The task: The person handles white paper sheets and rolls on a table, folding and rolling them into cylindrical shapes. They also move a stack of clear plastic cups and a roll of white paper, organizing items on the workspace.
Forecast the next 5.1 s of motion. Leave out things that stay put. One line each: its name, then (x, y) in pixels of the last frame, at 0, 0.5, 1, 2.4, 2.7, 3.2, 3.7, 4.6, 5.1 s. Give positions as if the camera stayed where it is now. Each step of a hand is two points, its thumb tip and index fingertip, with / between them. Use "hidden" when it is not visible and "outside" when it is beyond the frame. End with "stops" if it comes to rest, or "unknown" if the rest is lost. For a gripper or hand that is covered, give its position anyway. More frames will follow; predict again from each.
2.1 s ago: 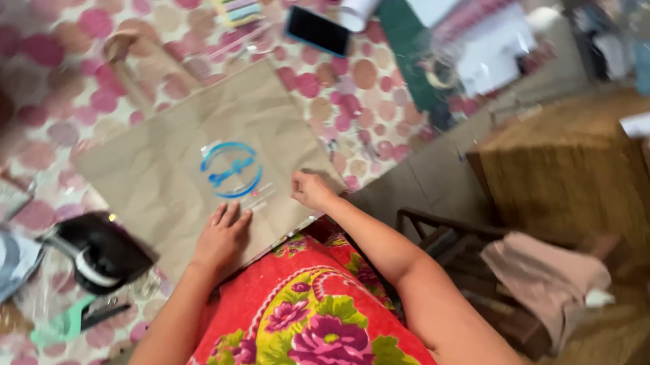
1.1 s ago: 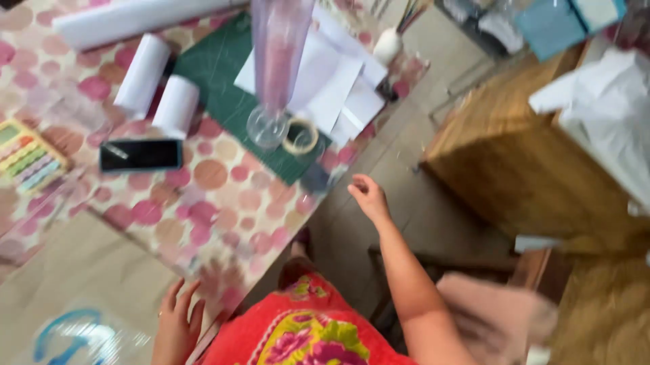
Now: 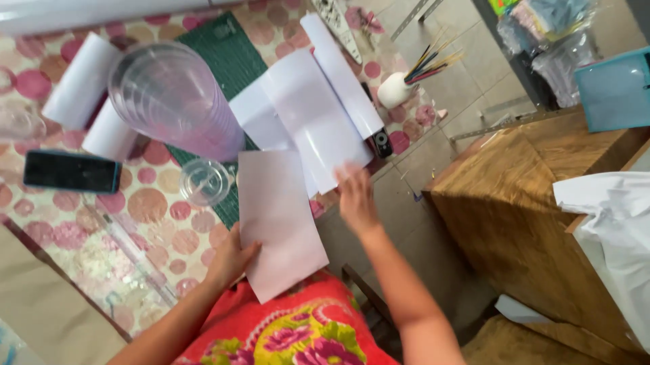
flat white paper sheet: (278, 223) (280, 220) (269, 235) (105, 257) (85, 270) (96, 281) (92, 269) stops
short white paper roll: (110, 132) (110, 132) (110, 132) (110, 132) (110, 132) (110, 132) (34, 251) outside outside
glossy white paper sheet: (313, 120) (292, 116) (297, 130) (290, 157) stops
left hand: (262, 243)/(248, 225) (248, 255)/(259, 230) (229, 277)/(232, 246) (78, 298)/(76, 296) (54, 312)/(56, 311) (59, 318)/(23, 312) outside outside outside
right hand: (344, 186)/(335, 171) (326, 183)/(311, 164) (344, 123)/(359, 89) (281, 194)/(294, 171) (207, 246)/(217, 234) (113, 179)/(100, 138) (81, 243)/(33, 243) outside outside

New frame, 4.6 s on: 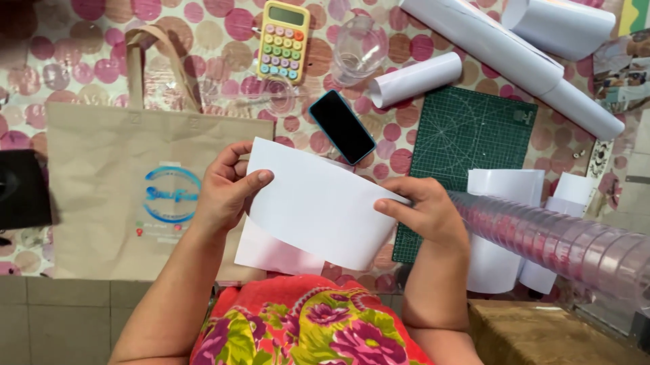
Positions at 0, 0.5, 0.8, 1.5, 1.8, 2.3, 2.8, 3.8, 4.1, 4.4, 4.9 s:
short white paper roll: (320, 206) (316, 246) (347, 298) (554, 273) (556, 250) (561, 210) stops
wide curled white paper: (559, 27) (559, 27) (559, 27) (559, 27) (559, 27) (559, 27) (559, 27) (634, 228) (548, 269) (528, 263) (542, 268)
left hand: (268, 174)/(257, 149) (250, 205)/(243, 175) (287, 258)/(294, 217) (371, 261)/(377, 235) (380, 252)/(382, 226) (370, 226)/(370, 205) (343, 230)/(338, 211) (365, 241)/(363, 222) (375, 244)/(373, 225) (376, 248)/(375, 229) (371, 254)/(370, 233)
right hand: (376, 205)/(375, 195) (372, 239)/(367, 230) (395, 292)/(393, 280) (580, 260)/(586, 256) (570, 245)/(568, 249) (587, 179)/(590, 170) (577, 43)/(588, 32) outside (562, 302)/(575, 307) (530, 294)/(542, 300) (516, 278)/(571, 260)

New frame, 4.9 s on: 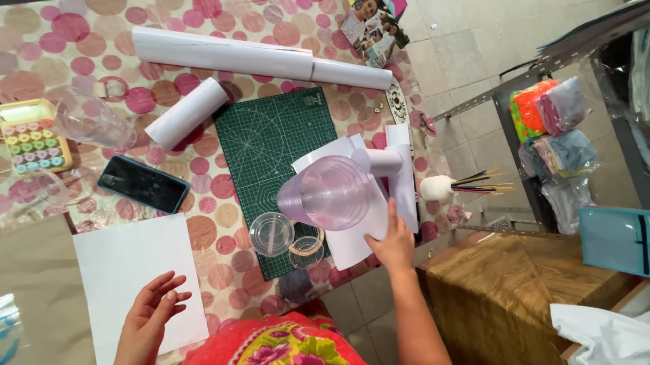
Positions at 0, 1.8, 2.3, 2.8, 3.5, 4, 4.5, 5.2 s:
medium white paper roll: (187, 114) (187, 114) (187, 114) (187, 114) (187, 114) (178, 98) (85, 200) outside
long white paper roll: (260, 60) (265, 62) outside outside hidden hidden outside outside
left hand: (171, 295)/(173, 274) (177, 293)/(170, 277) (159, 266)/(150, 243) outside unknown
right hand: (365, 236)/(392, 198) (326, 90)/(316, 56) (334, 50)/(357, 17) (325, 279)/(307, 234) (84, 221)/(78, 199) (196, 128)/(195, 104) (112, 234)/(134, 205) outside/(9, 353)

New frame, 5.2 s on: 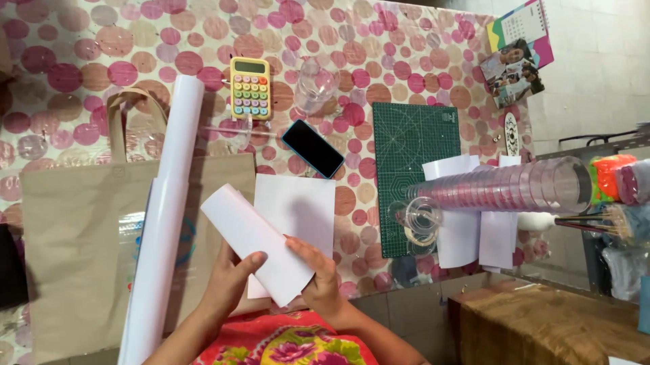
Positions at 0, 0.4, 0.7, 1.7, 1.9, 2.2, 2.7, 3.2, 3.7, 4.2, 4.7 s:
medium white paper roll: (258, 243) (373, 147) (384, 146) (389, 169) stops
long white paper roll: (160, 223) (170, 214) (156, 196) (75, 245) (77, 259) (121, 317) (152, 344) (135, 357) (155, 363) (159, 357) (159, 348)
left hand: (260, 254)/(253, 231) (194, 241)/(173, 213) (172, 250)/(143, 216) (139, 293)/(123, 241) (144, 268)/(105, 237) (186, 311)/(149, 281) (208, 335)/(213, 322) (223, 346)/(234, 316) (231, 346)/(242, 321) (237, 358)/(248, 320) (250, 319)/(251, 311)
right hand: (292, 265)/(291, 243) (384, 176)/(381, 159) (365, 186)/(370, 155) (150, 322)/(155, 243) (144, 318)/(166, 230) (214, 340)/(208, 294) outside/(215, 345) outside/(234, 342) outside/(246, 330) outside/(273, 330) (281, 362)/(275, 325)

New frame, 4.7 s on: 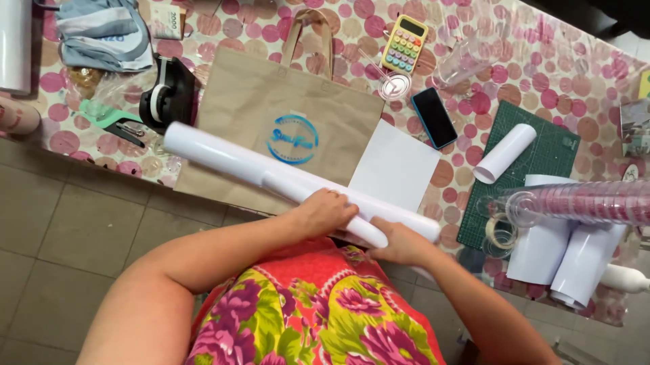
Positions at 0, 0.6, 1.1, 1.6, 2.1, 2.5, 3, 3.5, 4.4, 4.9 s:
long white paper roll: (300, 188) (304, 196) (277, 193) (265, 197) (254, 209) (248, 197) (269, 189) (276, 192) (298, 187) (275, 197)
left hand: (348, 217)/(352, 210) (335, 233)/(347, 209) (327, 231)/(338, 210) (312, 227)/(322, 207) (314, 231)/(318, 206) (306, 232)/(313, 211) (309, 233)/(322, 201) (308, 220)/(314, 203) (326, 196)/(334, 187) (312, 207)/(316, 186)
right hand: (368, 257)/(368, 230) (379, 249)/(381, 222) (377, 252)/(379, 219) (378, 237)/(379, 207) (379, 216)/(396, 189) (383, 232)/(380, 217) (374, 229)/(379, 207) (366, 246)/(365, 216) (391, 223)/(387, 191) (385, 209)/(382, 187)

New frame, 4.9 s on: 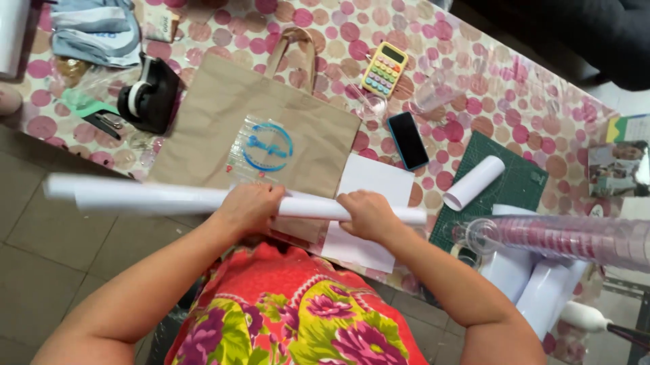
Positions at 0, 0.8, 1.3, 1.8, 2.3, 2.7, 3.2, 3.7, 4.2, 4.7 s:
long white paper roll: (236, 202) (118, 146) outside outside (51, 155) (62, 129) (81, 125) (40, 113) (49, 66) (53, 77)
left hand: (271, 215)/(277, 194) (127, 154)/(129, 139) outside outside (19, 166)/(43, 156) (96, 129)/(122, 105) (127, 127)/(152, 97) (88, 113)/(118, 75) (55, 85)/(64, 58) (10, 84)/(20, 42)
right hand: (344, 224)/(342, 203) (232, 143)/(236, 128) (147, 90)/(143, 93) (97, 92)/(94, 98) (149, 60)/(132, 53) (148, 70)/(139, 67) (152, 60)/(157, 60) (143, 22)/(136, 13) (88, 60)/(92, 62) (95, 71)/(112, 64)

